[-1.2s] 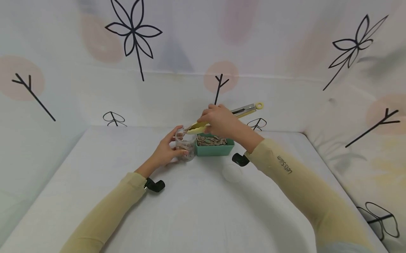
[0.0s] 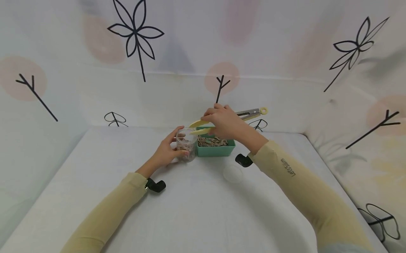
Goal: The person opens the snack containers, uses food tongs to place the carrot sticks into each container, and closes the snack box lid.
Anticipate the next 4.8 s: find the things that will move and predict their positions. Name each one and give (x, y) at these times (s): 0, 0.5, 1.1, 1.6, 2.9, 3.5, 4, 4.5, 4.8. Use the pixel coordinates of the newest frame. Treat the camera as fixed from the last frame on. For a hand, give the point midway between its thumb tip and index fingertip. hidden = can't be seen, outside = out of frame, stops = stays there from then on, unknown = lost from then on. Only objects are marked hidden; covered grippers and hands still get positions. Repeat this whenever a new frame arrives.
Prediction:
yellow and steel food tongs: (226, 121) (227, 119) (230, 121) (233, 129) (231, 134) (233, 134) (241, 129) (242, 121) (229, 123)
bunch of brownish snack sticks: hidden hidden hidden hidden (202, 141) (203, 137) (207, 130) (205, 119) (194, 120)
right hand: (210, 128) (220, 116) (221, 119) (222, 137) (218, 139) (221, 135) (228, 128) (228, 120) (217, 121)

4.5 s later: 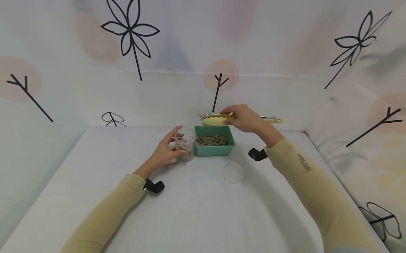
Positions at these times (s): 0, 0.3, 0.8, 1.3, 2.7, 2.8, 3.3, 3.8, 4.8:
yellow and steel food tongs: (241, 120) (228, 123) (221, 129) (223, 127) (239, 127) (236, 129) (229, 133) (229, 132) (235, 129)
bunch of brownish snack sticks: (204, 118) (192, 120) (183, 128) hidden hidden hidden hidden hidden hidden
right hand: (227, 119) (216, 120) (206, 128) (207, 128) (228, 138) (225, 139) (217, 138) (216, 139) (222, 133)

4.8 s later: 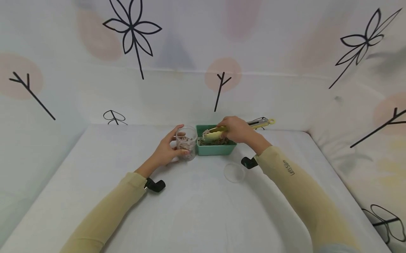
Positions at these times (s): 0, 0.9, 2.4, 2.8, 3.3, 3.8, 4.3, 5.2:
yellow and steel food tongs: (237, 129) (241, 116) (213, 116) (215, 118) (240, 122) (247, 123) (244, 122) (241, 129)
bunch of brownish snack sticks: (206, 134) (204, 123) (184, 135) hidden hidden hidden hidden hidden
right hand: (224, 132) (225, 121) (199, 131) (200, 129) (223, 127) (232, 135) (231, 131) (228, 130)

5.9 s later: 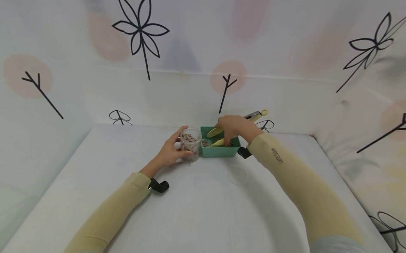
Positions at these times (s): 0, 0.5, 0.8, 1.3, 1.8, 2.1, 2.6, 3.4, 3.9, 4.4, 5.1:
yellow and steel food tongs: (237, 127) (233, 131) (235, 134) (238, 133) (245, 125) (236, 120) (226, 125) (245, 125) (254, 125) (246, 126) (246, 129)
bunch of brownish snack sticks: hidden hidden hidden (206, 141) (209, 130) (197, 123) (187, 133) hidden hidden hidden hidden
right hand: (225, 137) (223, 138) (223, 141) (226, 138) (231, 128) (221, 122) (212, 130) (230, 127) (239, 136) (239, 140) (236, 136)

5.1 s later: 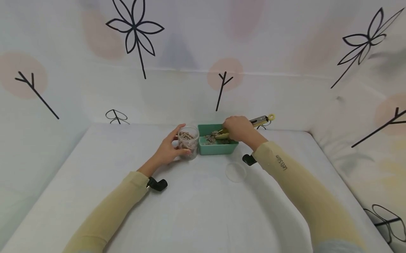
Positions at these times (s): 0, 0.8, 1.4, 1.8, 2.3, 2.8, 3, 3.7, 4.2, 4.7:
yellow and steel food tongs: (243, 126) (248, 128) (229, 127) (221, 131) (224, 131) (251, 133) (268, 141) (284, 157) (284, 159) (285, 160)
bunch of brownish snack sticks: (215, 135) (212, 124) (193, 118) (186, 126) hidden hidden hidden hidden hidden hidden
right hand: (233, 133) (235, 127) (218, 124) (210, 130) (212, 128) (247, 124) (264, 132) (280, 147) (291, 144) (260, 152)

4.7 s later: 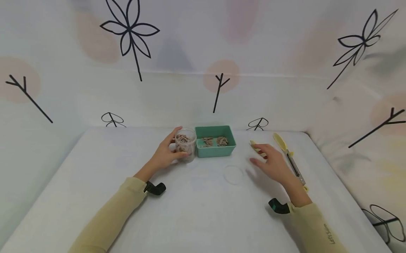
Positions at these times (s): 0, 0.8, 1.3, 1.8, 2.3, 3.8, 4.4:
clear round plastic lid: (233, 175) (234, 173) (210, 144) (197, 145) stops
left hand: (190, 140) (190, 140) (192, 142) (198, 146) (199, 148) stops
right hand: (258, 153) (236, 169) (211, 144) (198, 144) (196, 147) (193, 150) (198, 153)

